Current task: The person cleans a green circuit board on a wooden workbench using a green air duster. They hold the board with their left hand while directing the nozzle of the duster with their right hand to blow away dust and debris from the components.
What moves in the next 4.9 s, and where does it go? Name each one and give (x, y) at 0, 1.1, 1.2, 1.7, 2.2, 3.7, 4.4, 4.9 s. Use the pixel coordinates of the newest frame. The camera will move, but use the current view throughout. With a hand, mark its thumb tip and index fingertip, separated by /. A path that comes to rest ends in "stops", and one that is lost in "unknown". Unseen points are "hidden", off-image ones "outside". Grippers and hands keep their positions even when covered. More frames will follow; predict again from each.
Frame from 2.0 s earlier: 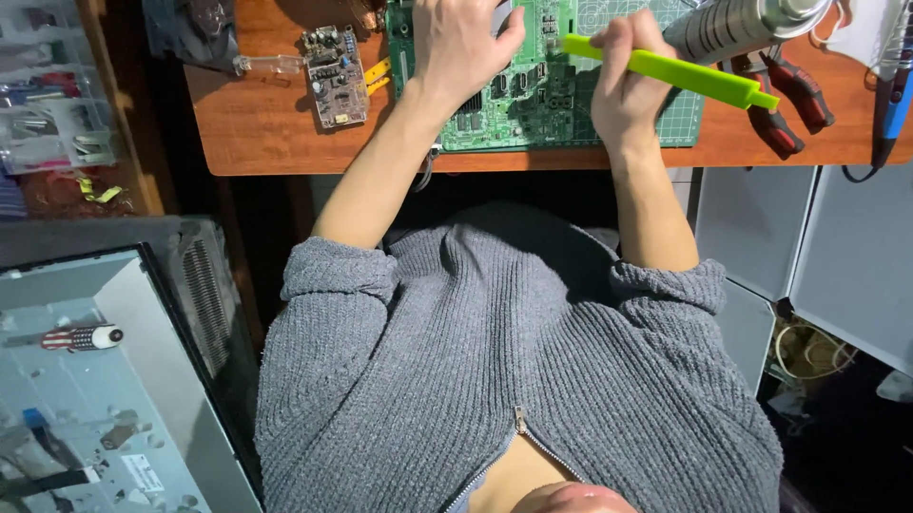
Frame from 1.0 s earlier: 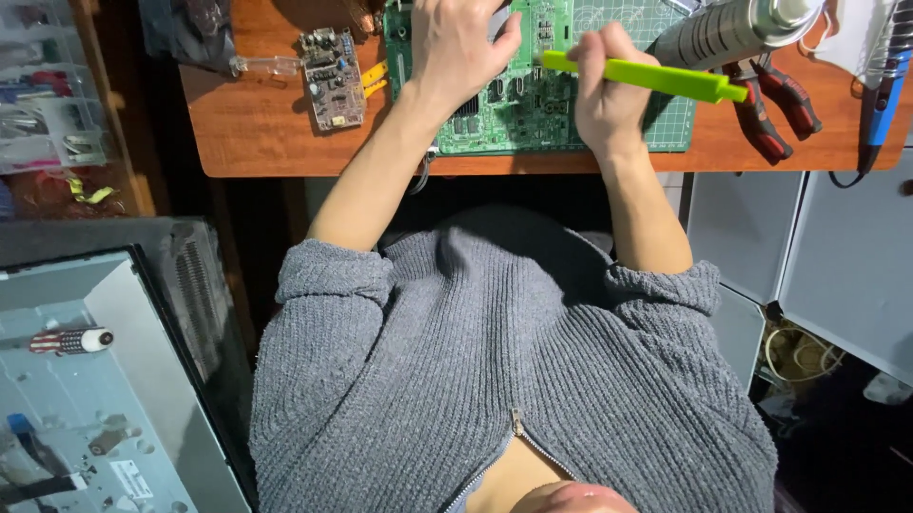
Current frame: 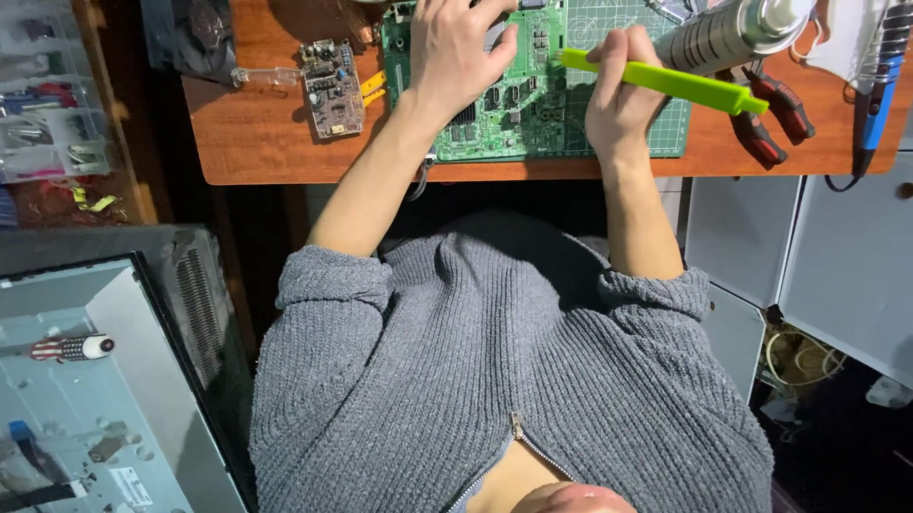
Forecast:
lime green plastic cleaning tool: (659, 80) (642, 82) (642, 76) (636, 77) (633, 80) (647, 79) (638, 76) (632, 83)
right hand: (616, 38)/(589, 60) (597, 37)/(585, 64) (602, 33)/(588, 61) (600, 36)/(582, 56) (596, 40)/(582, 63) (601, 41)/(582, 68) (599, 34)/(584, 59) (591, 39)/(579, 59)

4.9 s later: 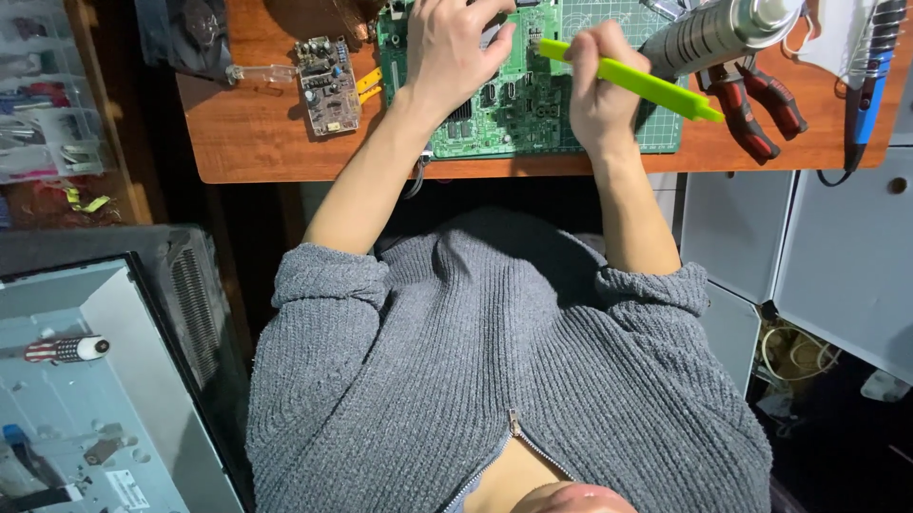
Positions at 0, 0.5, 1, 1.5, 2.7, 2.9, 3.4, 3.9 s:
lime green plastic cleaning tool: (626, 78) (628, 84) (620, 63) (635, 54) (619, 63) (635, 60) (614, 63) (628, 61)
right hand: (586, 35)/(574, 55) (598, 30)/(600, 12) (574, 50)/(563, 46) (586, 36)/(575, 44) (580, 35)/(572, 41) (593, 27)/(583, 42) (575, 34)/(565, 38) (583, 30)/(572, 37)

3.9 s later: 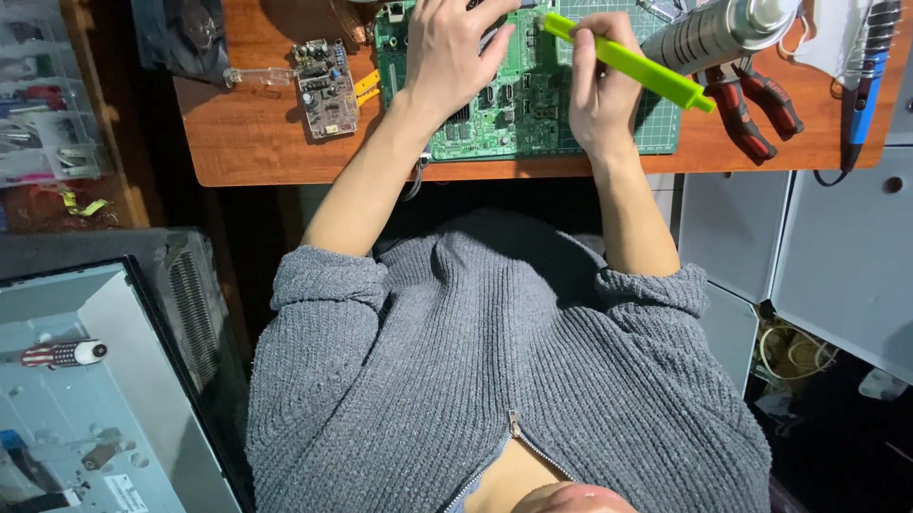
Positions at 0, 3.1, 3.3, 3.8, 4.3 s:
left hand: (510, 20)/outside (510, 21)/(507, 5) stops

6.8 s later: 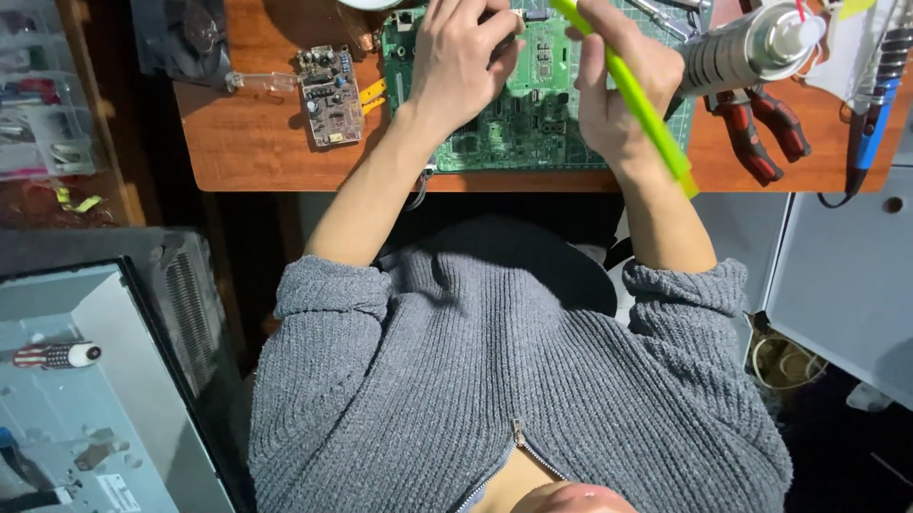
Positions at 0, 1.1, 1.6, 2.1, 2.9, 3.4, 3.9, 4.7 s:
lime green plastic cleaning tool: (626, 88) (681, 65) (653, 59) (616, 88) (664, 40) (674, 43) (657, 42) (653, 39)
left hand: (518, 32)/(508, 34) (538, 27)/(522, 29) (535, 21)/(528, 20) (532, 18)/(531, 16) (542, 43)/(534, 25) unknown
right hand: (591, 45)/(579, 6) (589, 47)/(577, 46) (587, 38)/(578, 26) (574, 43)/(562, 36) (588, 30)/(585, 29) (614, 27)/(609, 37) (597, 27)/(593, 42) (597, 25)/(594, 42)

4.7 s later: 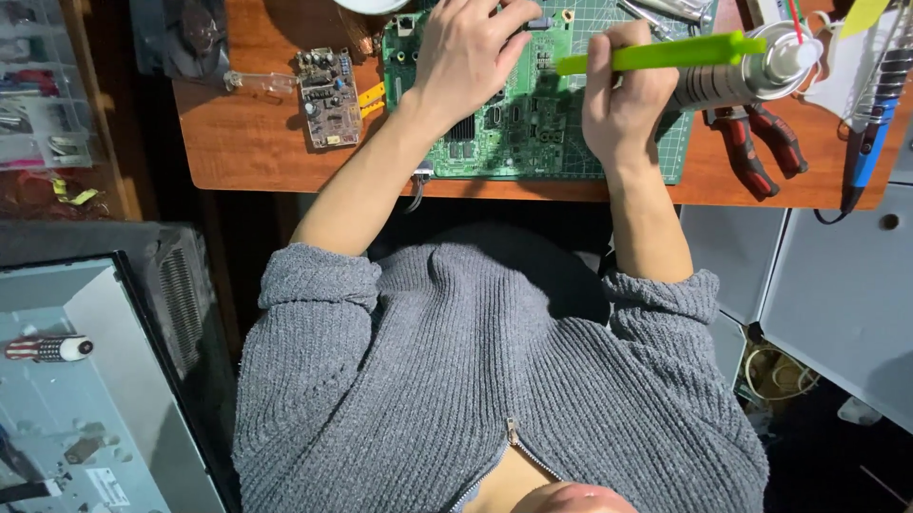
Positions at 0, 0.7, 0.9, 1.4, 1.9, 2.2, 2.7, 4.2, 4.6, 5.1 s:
lime green plastic cleaning tool: (653, 56) (641, 53) (660, 55) (661, 42) (634, 59) (627, 65) (627, 70) (630, 71) (632, 57) (642, 63)
right hand: (597, 40)/(594, 56) (599, 40)/(593, 53) (604, 43)/(596, 55) (617, 33)/(606, 49) (595, 44)/(587, 61) (590, 45)/(581, 62) (592, 45)/(585, 67) (582, 49)/(579, 69) (590, 44)/(584, 68) (588, 51)/(585, 72)

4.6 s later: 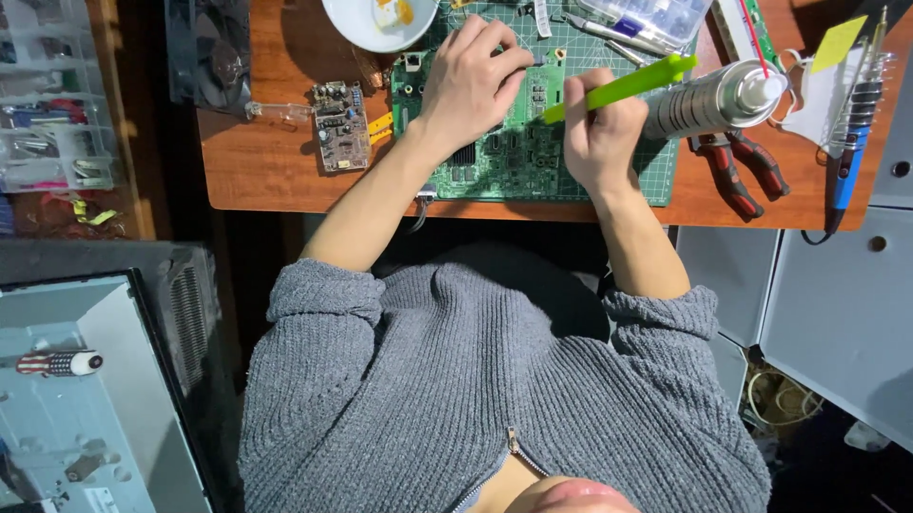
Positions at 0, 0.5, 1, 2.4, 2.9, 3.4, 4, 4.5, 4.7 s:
lime green plastic cleaning tool: (616, 90) (626, 95) (628, 78) (627, 100) (621, 94) (602, 110) (617, 99) (614, 108) (624, 102)

